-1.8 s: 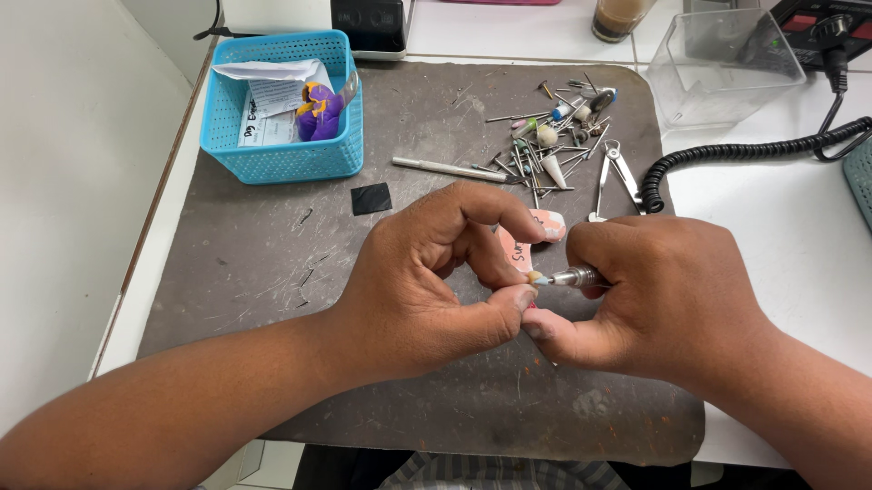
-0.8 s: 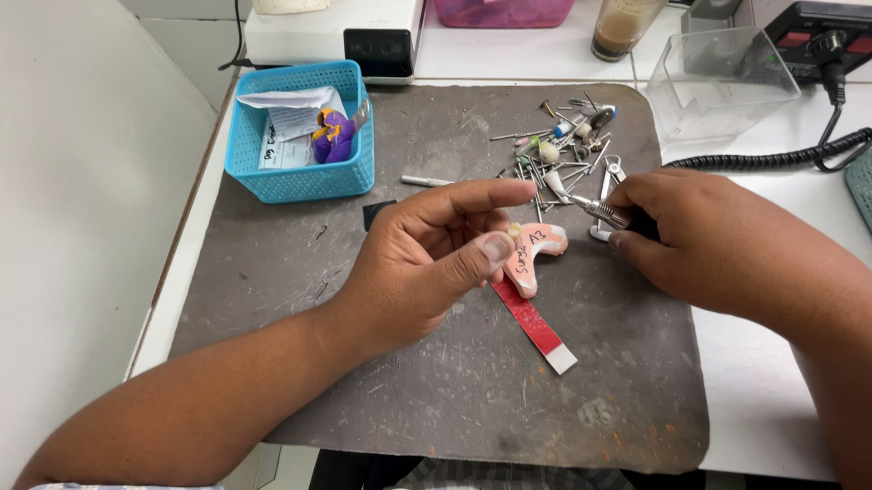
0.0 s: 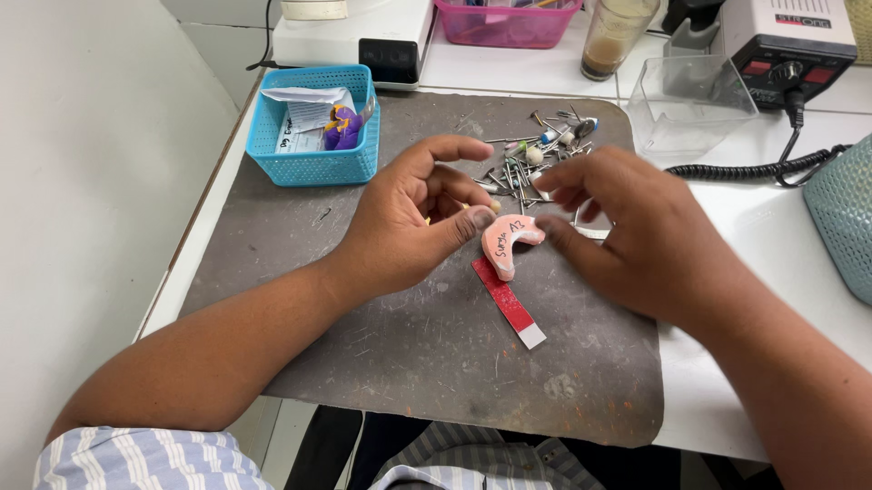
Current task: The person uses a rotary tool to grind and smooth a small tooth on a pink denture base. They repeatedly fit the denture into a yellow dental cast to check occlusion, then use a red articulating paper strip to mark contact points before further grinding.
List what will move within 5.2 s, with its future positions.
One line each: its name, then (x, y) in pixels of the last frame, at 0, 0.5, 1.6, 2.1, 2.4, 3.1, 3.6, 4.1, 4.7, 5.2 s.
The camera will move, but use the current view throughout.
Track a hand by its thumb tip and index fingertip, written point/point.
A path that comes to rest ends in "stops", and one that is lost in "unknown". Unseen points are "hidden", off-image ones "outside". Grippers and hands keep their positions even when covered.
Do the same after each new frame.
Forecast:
small artificial tooth: (495, 206) (514, 216) (562, 157) (538, 213) (523, 249) (515, 245) (479, 187) (448, 136) (449, 136) (476, 186)
yellow dental cast: hidden hidden (505, 178) (521, 275) (522, 279) (508, 273) (485, 231) (466, 163) (448, 173) (475, 218)
red and blue articulating paper strip: (510, 302) (510, 302) (510, 302) (510, 302) (510, 302) (510, 302) (510, 302) (510, 302) (501, 276) (565, 118)
left hand: (486, 218)/(485, 156) (494, 225)/(509, 168) (501, 168)/(490, 143) (489, 258)/(542, 234) (493, 259)/(550, 232) (505, 264)/(542, 222) (471, 201)/(507, 202) (419, 143)/(469, 126) (386, 131)/(471, 136) (429, 180)/(519, 184)
right hand: (542, 228)/(544, 185) (519, 225)/(517, 207) (562, 166)/(559, 147) (526, 253)/(520, 225) (528, 262)/(522, 242) (515, 255)/(515, 231) (545, 273)/(544, 207) (539, 312)/(541, 273) (568, 298)/(565, 288) (635, 159)/(633, 146)

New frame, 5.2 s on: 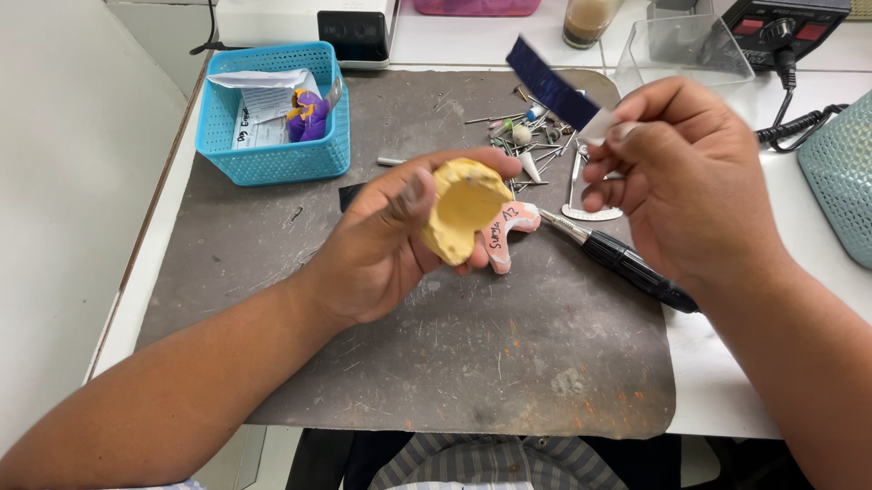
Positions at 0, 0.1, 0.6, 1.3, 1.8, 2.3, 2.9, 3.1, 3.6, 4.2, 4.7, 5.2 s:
small artificial tooth: (463, 173) (485, 190) (499, 237) (507, 232) (513, 228) (483, 214) (501, 220) hidden hidden hidden hidden hidden
yellow dental cast: (465, 208) (474, 219) (478, 258) (483, 236) (490, 254) (468, 250) (485, 253) (487, 245) (489, 247) (478, 232) (479, 220) (479, 220)
pink dental cast: (507, 230) (507, 230) (507, 230) (507, 230) (507, 230) (507, 230) (635, 124) (652, 148) (649, 181) (554, 245) (522, 254) (521, 253)
red and blue articulating paper strip: (559, 91) (531, 113) (521, 198) (594, 145) (567, 198) (542, 213) (548, 226) (546, 214) (539, 216) (496, 194) (519, 186) (528, 204)
left hand: (412, 171)/(507, 167) (421, 186)/(512, 169) (456, 229)/(526, 225) (460, 226)/(483, 152) (457, 241)/(497, 185) (401, 241)/(470, 185) (429, 235)/(490, 185) (445, 230)/(493, 188) (454, 230)/(498, 192) (474, 255)/(485, 182) (456, 277)/(460, 134) (476, 284)/(479, 203)
right hand: (625, 132)/(623, 119) (597, 147)/(594, 142) (581, 161)/(529, 198) (619, 171)/(627, 155) (570, 220)/(579, 206) (510, 286)/(512, 209) (687, 170)/(601, 88) (736, 192)/(604, 105) (735, 239)/(605, 135) (561, 306)/(572, 158) (508, 301)/(537, 215) (501, 302)/(532, 222)

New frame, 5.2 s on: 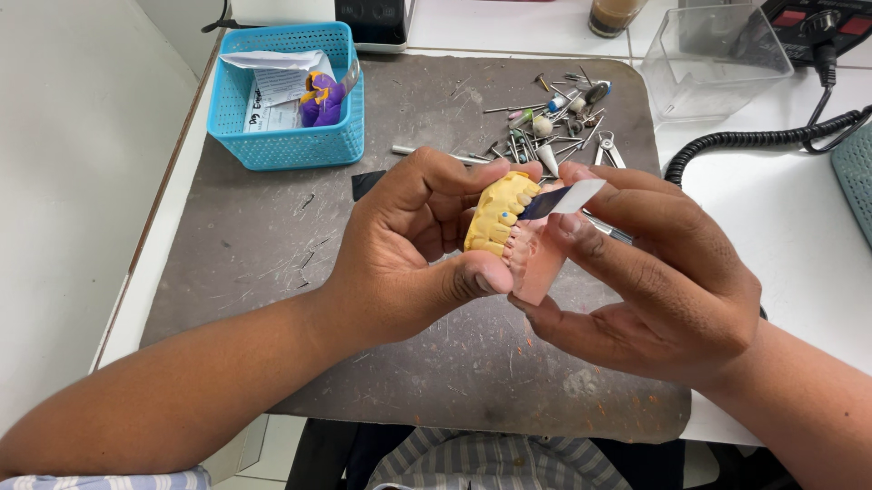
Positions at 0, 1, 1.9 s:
yellow dental cast: (497, 215) (516, 248) (493, 209)
pink dental cast: (538, 250) (521, 295) (523, 238)
red and blue articulating paper strip: (556, 201) (563, 285) (541, 200)
left hand: (493, 281)/(497, 197) (537, 344)/(525, 208) (532, 291)/(508, 156)
right hand: (514, 298)/(552, 219) (533, 310)/(549, 209) (498, 288)/(549, 223)

